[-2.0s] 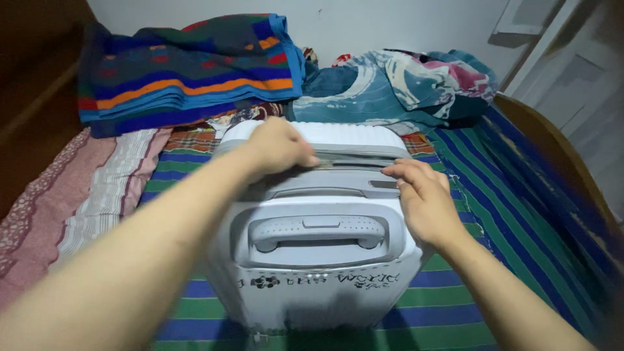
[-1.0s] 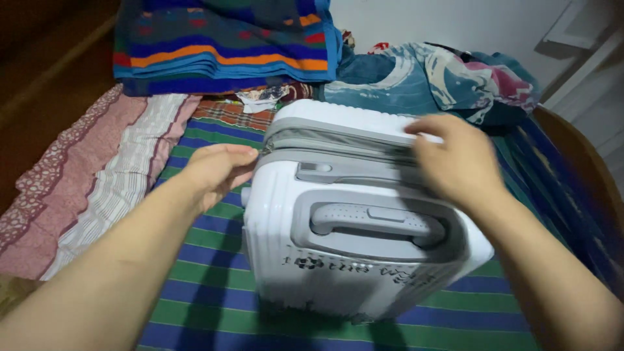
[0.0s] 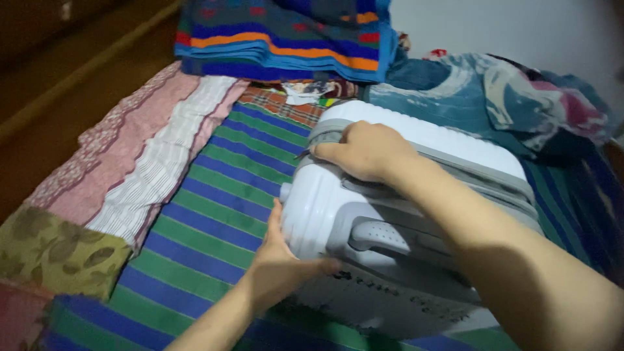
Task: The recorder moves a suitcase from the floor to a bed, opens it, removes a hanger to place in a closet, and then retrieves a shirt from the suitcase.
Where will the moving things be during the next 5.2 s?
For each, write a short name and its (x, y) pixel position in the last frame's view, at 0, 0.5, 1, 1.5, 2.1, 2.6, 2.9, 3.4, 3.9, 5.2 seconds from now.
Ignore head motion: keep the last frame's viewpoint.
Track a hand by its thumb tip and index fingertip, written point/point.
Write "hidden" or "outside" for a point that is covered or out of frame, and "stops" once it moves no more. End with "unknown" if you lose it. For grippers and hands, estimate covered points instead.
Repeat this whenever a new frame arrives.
white hard-shell suitcase: (405, 222) (435, 220) (470, 232) (486, 233) (470, 225) (431, 214) (367, 212) (381, 229) stops
left hand: (336, 266)/(276, 200) (381, 265)/(308, 189) (452, 289)/(412, 195) (373, 260)/(370, 226) (343, 258)/(358, 252) (343, 200)/(339, 191) (335, 187)/(334, 178) (378, 225)/(375, 221) (367, 228)/(369, 212) (339, 281)/(368, 229)
right hand: (316, 152)/(347, 158) (372, 161)/(391, 174) (490, 172)/(493, 188) (542, 191)/(556, 205) (514, 192)/(549, 211) (511, 148)/(527, 167) (468, 172)/(475, 185) (484, 217)/(482, 227) (474, 221)/(477, 240) (486, 242)/(494, 252)

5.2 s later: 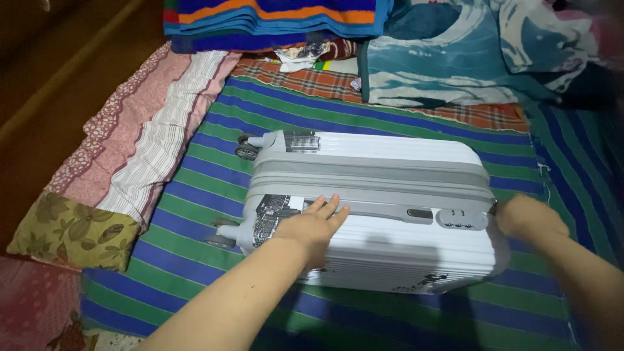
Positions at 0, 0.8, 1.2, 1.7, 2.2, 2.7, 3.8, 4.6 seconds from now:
left hand: (314, 260)/(347, 206) (312, 270)/(340, 204) (304, 269)/(338, 207) (307, 267)/(339, 212) (322, 197)/(329, 187) (322, 176)/(330, 170) (258, 174)/(257, 174) (240, 199)/(235, 201)
right hand: (497, 209)/(507, 220) (426, 185)/(437, 193) (363, 180)/(376, 193) (325, 191)/(329, 195) (358, 217)/(386, 186) (349, 227)/(380, 187) (347, 229)/(378, 194) (339, 229)/(368, 192)

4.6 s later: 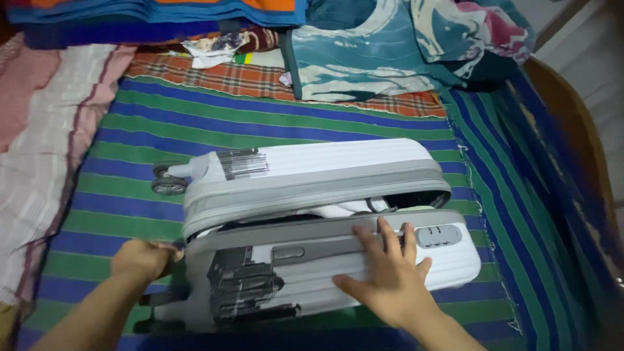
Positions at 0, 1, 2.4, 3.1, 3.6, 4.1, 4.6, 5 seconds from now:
white hard-shell suitcase: (327, 234) (327, 234) (333, 235) (330, 224) (322, 224) (307, 217) (317, 218) (315, 220)
left hand: (181, 253)/(173, 256) (196, 263)/(191, 264) (248, 204)/(266, 152) (218, 178)/(244, 145) (210, 182)/(228, 153) (179, 190)/(187, 170) (172, 209)/(171, 194) (188, 219)/(173, 193)
right hand: (336, 286)/(355, 229) (341, 294)/(356, 233) (269, 300)/(293, 241) (299, 251)/(306, 209) (305, 260)/(308, 215) (334, 230)/(320, 188) (370, 269)/(352, 220) (336, 269)/(329, 223)

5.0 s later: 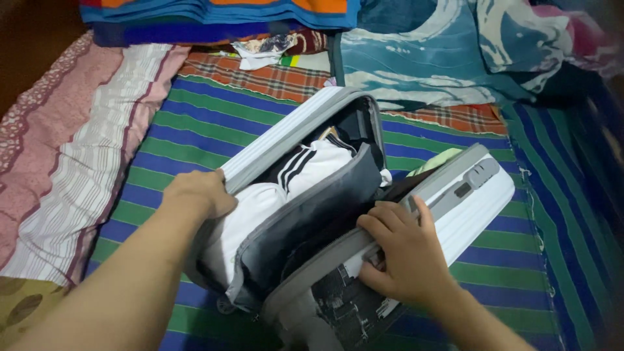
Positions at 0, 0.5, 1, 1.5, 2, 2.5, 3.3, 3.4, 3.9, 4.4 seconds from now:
white hard-shell suitcase: (346, 219) (338, 226) (339, 220) (335, 225) (354, 229) (382, 244) (396, 249) (397, 248) (421, 239) (418, 235)
left hand: (229, 202)/(219, 178) (245, 231)/(222, 209) (256, 300)/(241, 282) (267, 301)/(278, 296) (287, 315)/(292, 314) (288, 334)/(281, 349) (302, 191)/(251, 152) (312, 198)/(262, 160) (326, 207)/(296, 161) (287, 185)/(276, 167)
right hand: (362, 269)/(359, 222) (343, 266)/(345, 217) (343, 256)/(341, 214) (348, 253)/(348, 214) (352, 290)/(349, 242) (418, 340)/(409, 289) outside/(428, 339) outside/(425, 344) (490, 298)/(580, 283) (597, 336)/outside

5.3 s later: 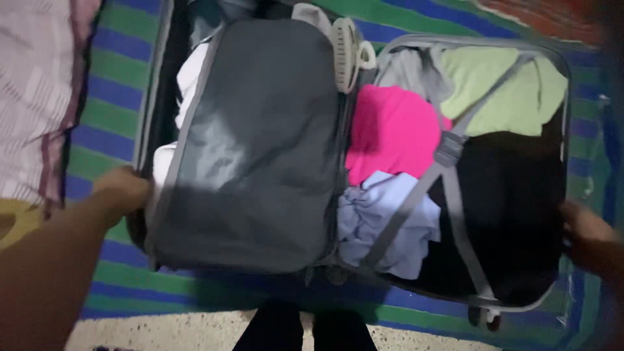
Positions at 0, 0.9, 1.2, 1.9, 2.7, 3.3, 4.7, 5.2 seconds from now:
white hard-shell suitcase: (346, 161) (298, 159) stops
left hand: (146, 189)/(139, 187) (185, 194)/(165, 183) (152, 179)/(145, 182) (205, 174)/(186, 132) (211, 291)/(206, 229) outside outside outside
right hand: (554, 217)/(551, 213) (415, 220)/(434, 190) (414, 229)/(434, 198) (397, 213)/(420, 184) (382, 293)/(390, 231) outside outside outside

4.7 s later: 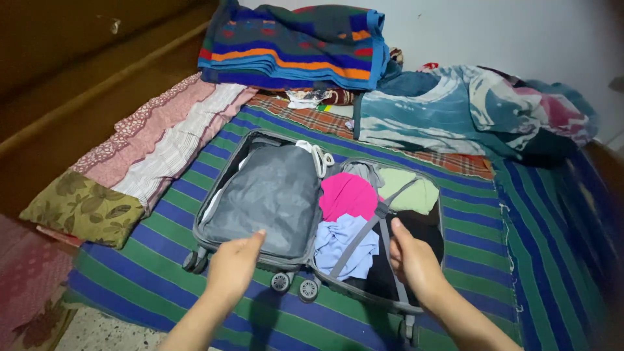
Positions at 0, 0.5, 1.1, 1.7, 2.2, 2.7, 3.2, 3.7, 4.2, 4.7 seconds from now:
left hand: (261, 232)/(247, 266) (262, 242)/(250, 254) (249, 192)/(245, 192) (321, 181)/(314, 179) (354, 165)/(348, 167) (351, 168)/(349, 172) (345, 165)/(343, 168) (313, 156)/(309, 159) (303, 162)/(296, 158) (300, 172)/(295, 167)
right hand: (397, 224)/(407, 259) (347, 232)/(353, 249) (348, 202)/(354, 191) (396, 203)/(401, 195) (403, 179)/(404, 179) (404, 210)/(409, 205) (395, 206)/(396, 211) (377, 172)/(381, 166) (355, 150)/(358, 145) (343, 149)/(349, 144)

